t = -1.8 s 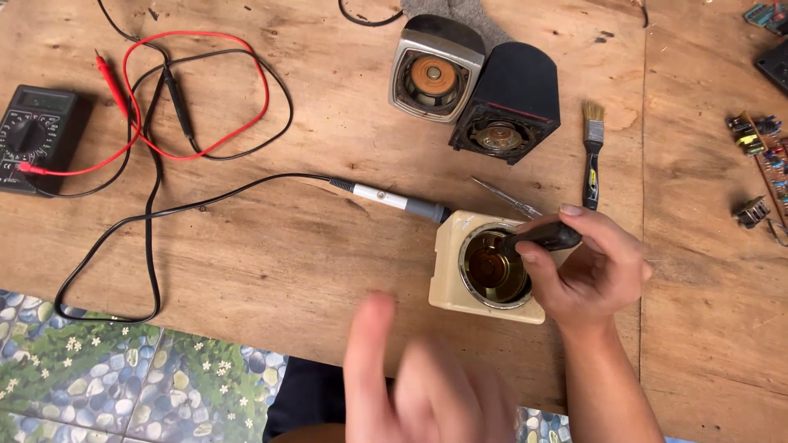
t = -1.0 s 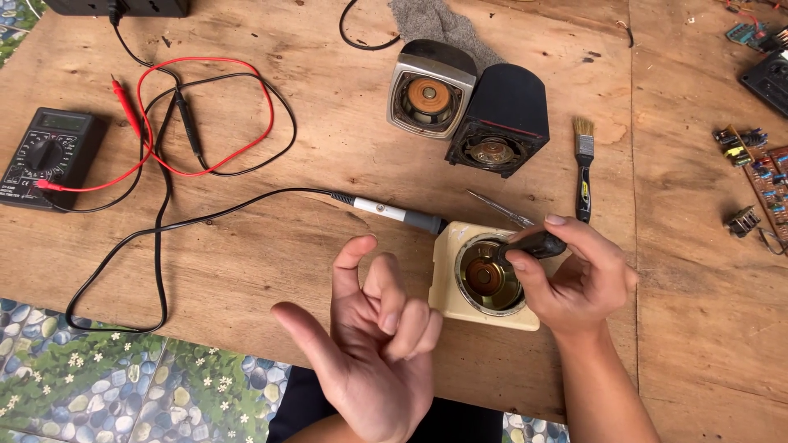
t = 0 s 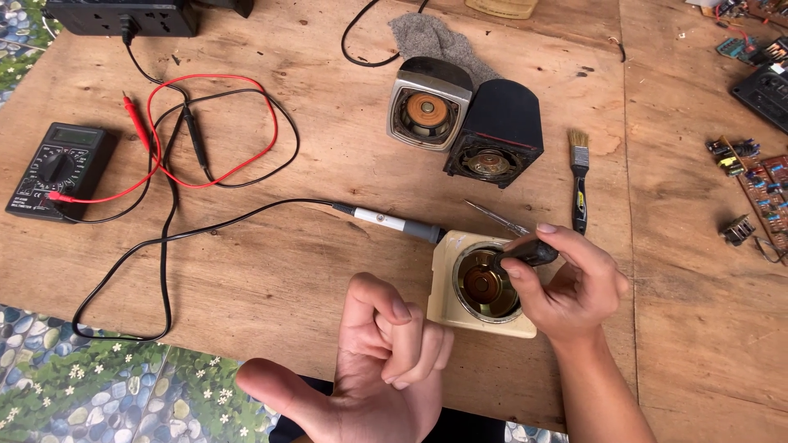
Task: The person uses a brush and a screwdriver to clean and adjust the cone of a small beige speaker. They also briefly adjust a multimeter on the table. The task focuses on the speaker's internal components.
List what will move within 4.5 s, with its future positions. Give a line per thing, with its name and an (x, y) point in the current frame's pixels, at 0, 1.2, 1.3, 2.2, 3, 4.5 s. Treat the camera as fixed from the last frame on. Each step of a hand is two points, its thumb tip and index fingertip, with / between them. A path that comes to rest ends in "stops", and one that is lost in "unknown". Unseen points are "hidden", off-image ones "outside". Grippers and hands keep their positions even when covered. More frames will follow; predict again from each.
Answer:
left hand: (244, 389)/(399, 319) (250, 365)/(397, 341) (250, 374)/(393, 341) (650, 381)/(741, 407) (343, 364)/(418, 249) unknown
right hand: (513, 263)/(550, 236) (511, 264)/(549, 235) (511, 263)/(549, 234) (510, 264)/(548, 233) (511, 253)/(548, 221) (508, 251)/(538, 222)

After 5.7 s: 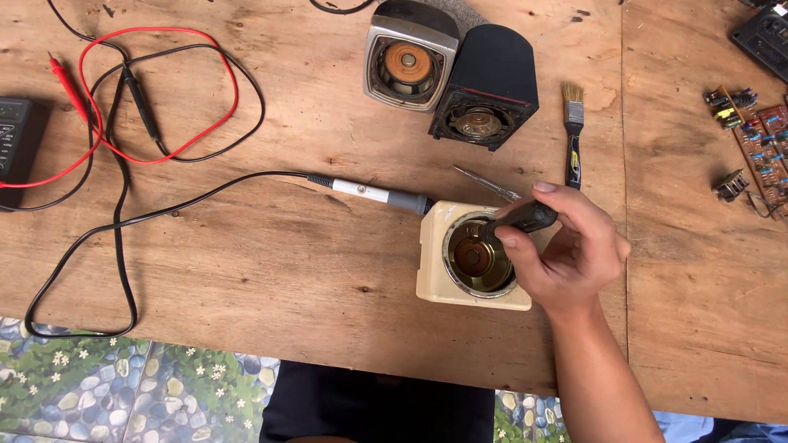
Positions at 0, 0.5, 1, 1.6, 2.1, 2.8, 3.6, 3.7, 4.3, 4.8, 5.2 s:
black-handled screwdriver: (521, 220) (521, 219) (520, 221) (516, 222) (513, 226) (515, 226) (512, 226) (507, 227) (529, 216) (506, 222) (502, 224)
right hand: (506, 232)/(544, 194) (504, 229)/(542, 192) (504, 232)/(542, 194) (501, 232)/(542, 196) (500, 235)/(540, 198) (501, 236)/(542, 198) (499, 236)/(539, 198) (494, 237)/(535, 198) (502, 233)/(539, 194) (492, 228)/(533, 189) (487, 230)/(522, 194)

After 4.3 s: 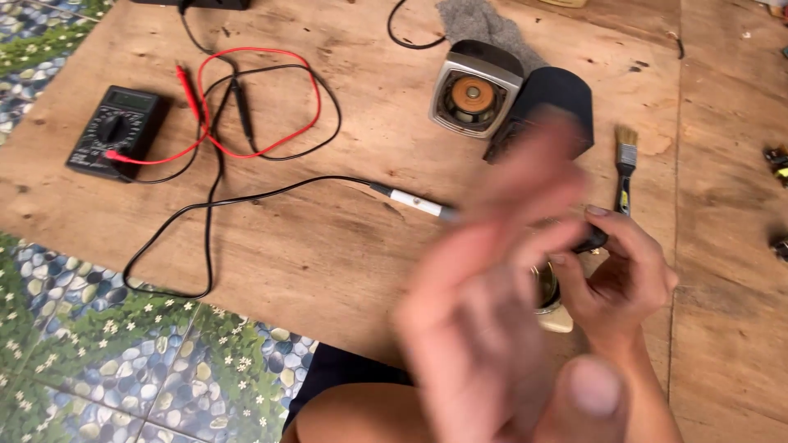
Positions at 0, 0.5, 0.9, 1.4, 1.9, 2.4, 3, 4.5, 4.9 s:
black-handled screwdriver: (587, 240) (566, 241) (563, 241) (561, 246) (569, 250) (569, 259) (570, 253) (560, 263) (565, 257)
right hand: (559, 253)/(599, 220) (552, 245)/(595, 213) (547, 246)/(585, 215) (550, 256)/(584, 221) (552, 260)/(576, 233) (552, 267)/(578, 247) (556, 265)/(584, 234) (554, 275)/(571, 237) (548, 268)/(576, 231)

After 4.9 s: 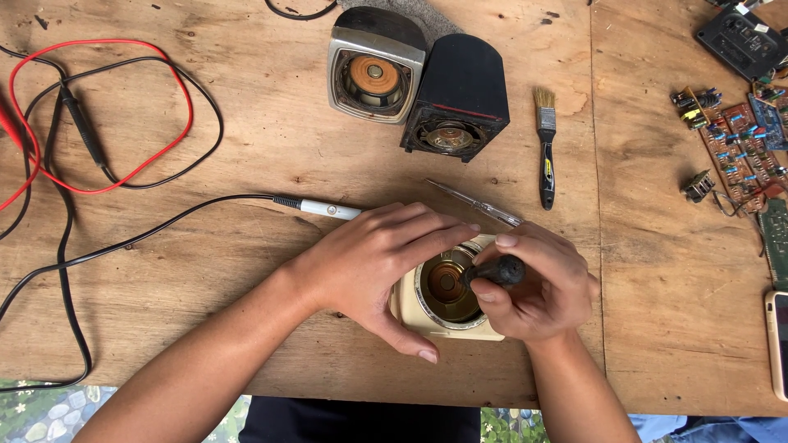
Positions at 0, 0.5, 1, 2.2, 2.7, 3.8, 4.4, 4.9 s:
right hand: (479, 289)/(503, 240) (478, 286)/(505, 238) (486, 290)/(514, 241) (474, 297)/(498, 245) (481, 286)/(510, 234) (493, 274)/(526, 234) (490, 274)/(527, 236) (491, 279)/(527, 241)

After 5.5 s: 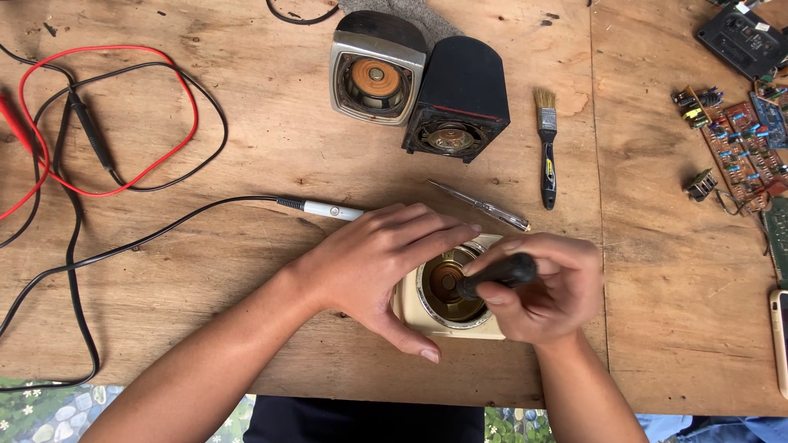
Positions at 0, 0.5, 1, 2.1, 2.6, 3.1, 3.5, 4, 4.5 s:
black-handled screwdriver: (500, 273) (508, 264) (511, 259) (501, 270) (499, 265) (508, 265) (502, 264) (495, 272) (497, 272)
right hand: (495, 296)/(526, 252) (490, 277)/(532, 241) (491, 273)/(533, 234) (486, 290)/(522, 246) (487, 284)/(521, 239) (491, 288)/(520, 239) (485, 285)/(515, 240) (477, 293)/(508, 245) (485, 290)/(518, 244)

